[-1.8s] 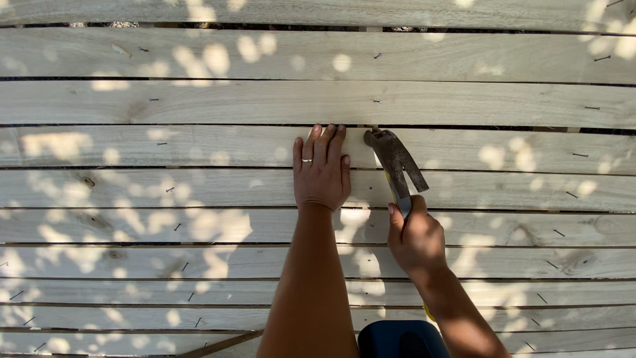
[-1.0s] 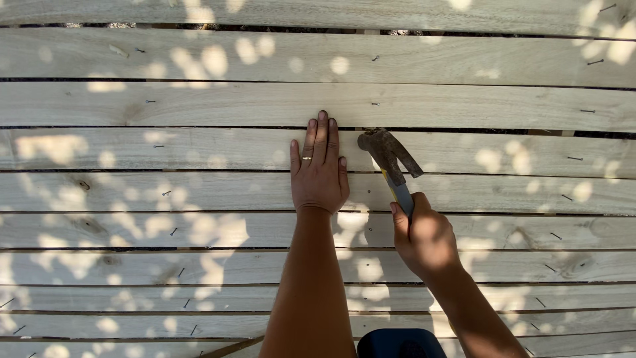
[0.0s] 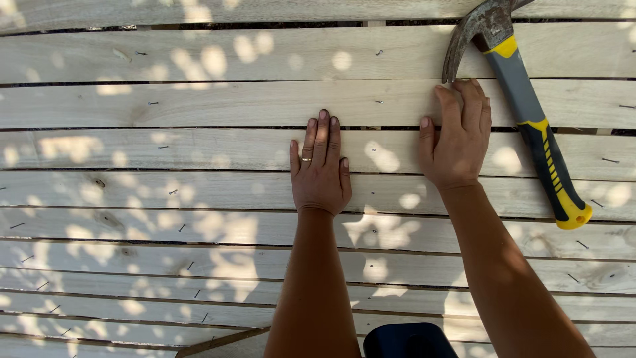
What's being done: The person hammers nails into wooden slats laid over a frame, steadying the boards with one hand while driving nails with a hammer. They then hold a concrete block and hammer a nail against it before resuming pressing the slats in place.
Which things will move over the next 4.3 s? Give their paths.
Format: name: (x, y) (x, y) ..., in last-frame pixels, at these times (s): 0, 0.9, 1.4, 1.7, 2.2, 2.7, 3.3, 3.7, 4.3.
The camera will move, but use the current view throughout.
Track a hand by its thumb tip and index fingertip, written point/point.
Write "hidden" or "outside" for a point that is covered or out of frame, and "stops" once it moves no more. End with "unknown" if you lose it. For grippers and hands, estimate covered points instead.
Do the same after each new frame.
left hand: (341, 160)/(332, 120) (341, 166)/(332, 130) (339, 127)/(332, 99) (339, 130)/(333, 106) (343, 135)/(332, 107) (343, 134)/(334, 95) (343, 139)/(334, 97) stops
right hand: (425, 122)/(432, 96) (429, 125)/(459, 88) (425, 134)/(455, 99) (425, 137)/(453, 104) (426, 139)/(453, 105) (429, 140)/(456, 108) outside outside outside

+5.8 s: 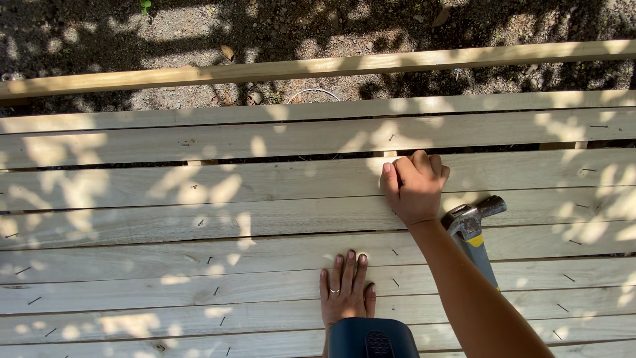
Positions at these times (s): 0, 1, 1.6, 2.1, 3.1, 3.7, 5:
tapered wooden wedge block: hidden hidden outside outside outside outside (364, 338)
long pale wooden slat: (378, 176) (390, 161) stops
left hand: (372, 284)/(363, 254) (355, 251)/(352, 224) (318, 268)/(305, 248) (285, 293)/(249, 288) outside outside (381, 329)/(332, 348)
right hand: (388, 167)/(397, 176) (380, 256)/(370, 248) (362, 256)/(350, 237) (362, 246)/(350, 227) (288, 274)/(268, 258) (284, 289)/(265, 274) (378, 256)/(392, 220)

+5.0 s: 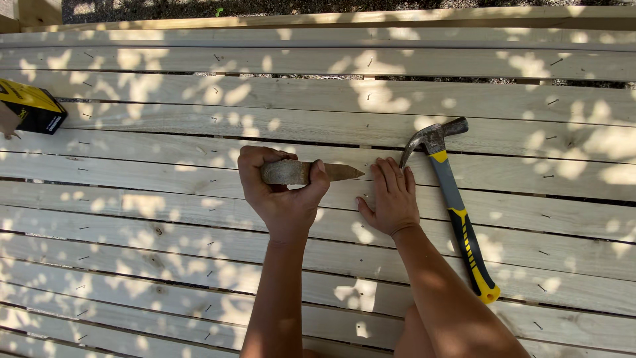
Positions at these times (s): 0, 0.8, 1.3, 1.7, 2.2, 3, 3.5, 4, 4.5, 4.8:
claw hammer with yellow, gray and black handle: (454, 202) (454, 202) (454, 202) (454, 202) (454, 202) (454, 202) (454, 202) (456, 201) (444, 245) (434, 241)
tapered wooden wedge block: (308, 172) (314, 147) (308, 159) (291, 200) (298, 209) (323, 234) (323, 233) (321, 229) (304, 226) (294, 182)
left hand: (321, 164)/(278, 157) (340, 143)/(299, 135) (336, 164)/(270, 138) (322, 196)/(281, 181) (328, 206)/(287, 192) (360, 229)/(318, 216) (359, 227)/(319, 216) (354, 224)/(316, 213) (336, 216)/(293, 210) (328, 174)/(286, 169)
right hand: (360, 199)/(375, 164) (363, 198)/(372, 161) (368, 199)/(375, 164) (369, 198)/(375, 166) (382, 198)/(376, 165) (381, 200)/(377, 168) (410, 202)/(401, 175) (439, 191)/(461, 186) (423, 229)/(431, 245) (415, 223)/(421, 239)

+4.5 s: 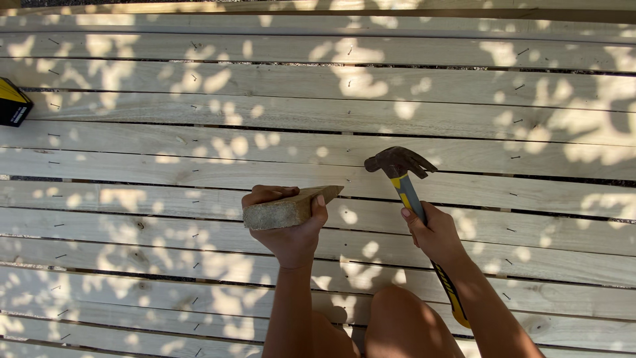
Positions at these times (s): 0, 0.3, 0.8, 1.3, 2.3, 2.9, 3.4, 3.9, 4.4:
claw hammer with yellow, gray and black handle: (421, 224) (412, 220) (413, 215) (411, 216) (475, 178) (444, 234) (427, 233) (405, 241) (399, 238)
tapered wooden wedge block: (290, 209) (279, 167) (297, 155) (310, 138) (331, 126) (279, 187) (270, 212) (260, 216) (262, 212)
left hand: (321, 198)/(279, 193) (312, 157)/(271, 154) (338, 156)/(298, 144) (350, 139)/(312, 123) (367, 132)/(330, 120) (316, 180)/(269, 173) (289, 204)/(251, 197) (272, 209)/(235, 205) (278, 204)/(241, 199)
right hand: (403, 209)/(410, 225) (395, 204)/(401, 220) (396, 202)/(402, 216) (395, 203)/(401, 205) (435, 169)/(447, 178) (430, 227)/(434, 228) (410, 220)/(415, 226) (387, 232)/(396, 235) (386, 229)/(391, 232)

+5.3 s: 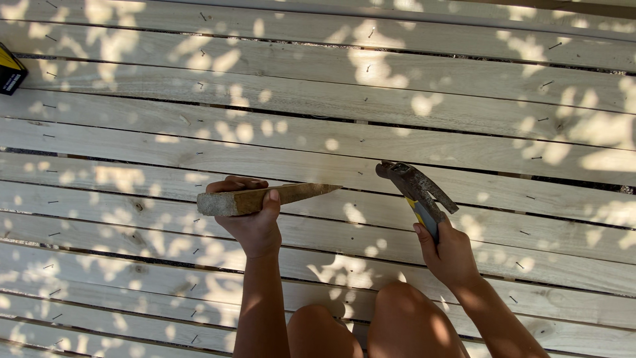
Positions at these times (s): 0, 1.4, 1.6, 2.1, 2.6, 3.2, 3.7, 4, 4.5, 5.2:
claw hammer with yellow, gray and black handle: (434, 232) (403, 247) (399, 251) (389, 251) (447, 226) (463, 139) stops
tapered wooden wedge block: (263, 198) (253, 185) (256, 184) (258, 180) (242, 176) (241, 187) stops
left hand: (275, 191)/(238, 186) (264, 178)/(225, 172) (270, 177)/(232, 172) (272, 174)/(231, 162) (257, 145)/(200, 137) (338, 180)/(336, 155) (339, 183)/(333, 160) (339, 184)/(332, 161) (351, 195)/(333, 162) (344, 184)/(333, 158)
right hand: (419, 230)/(430, 234) (405, 206)/(395, 219) (397, 209)/(387, 221) (391, 214)/(382, 226) (440, 184)/(436, 196) (403, 157)/(419, 135) (387, 187)/(398, 167) (387, 187)/(398, 168) (383, 196)/(399, 170) (415, 163)/(439, 140)

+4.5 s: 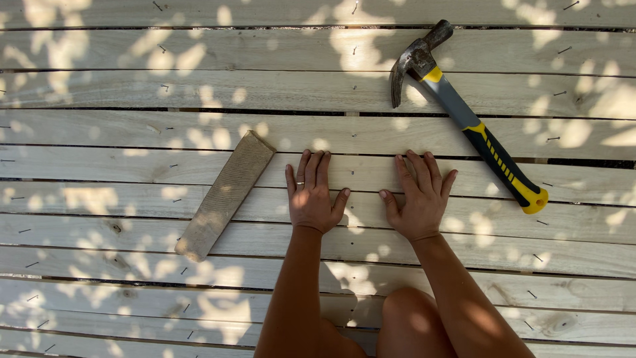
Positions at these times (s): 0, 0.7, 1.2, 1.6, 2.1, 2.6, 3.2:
claw hammer with yellow, gray and black handle: (467, 119) (467, 119) (449, 191) (413, 192) (432, 205) (411, 211) (486, 89)
left hand: (347, 189)/(324, 156) (338, 178)/(325, 151) (334, 168)/(318, 137) (334, 165)/(319, 134) (333, 168)/(318, 136) (329, 169)/(314, 139) (327, 172)/(313, 143)
right hand: (383, 189)/(398, 158) (415, 150)/(441, 122) (441, 196)/(448, 191) (408, 196)/(414, 194) (415, 208)/(416, 203) (403, 212)/(416, 213) (455, 81)/(479, 69)

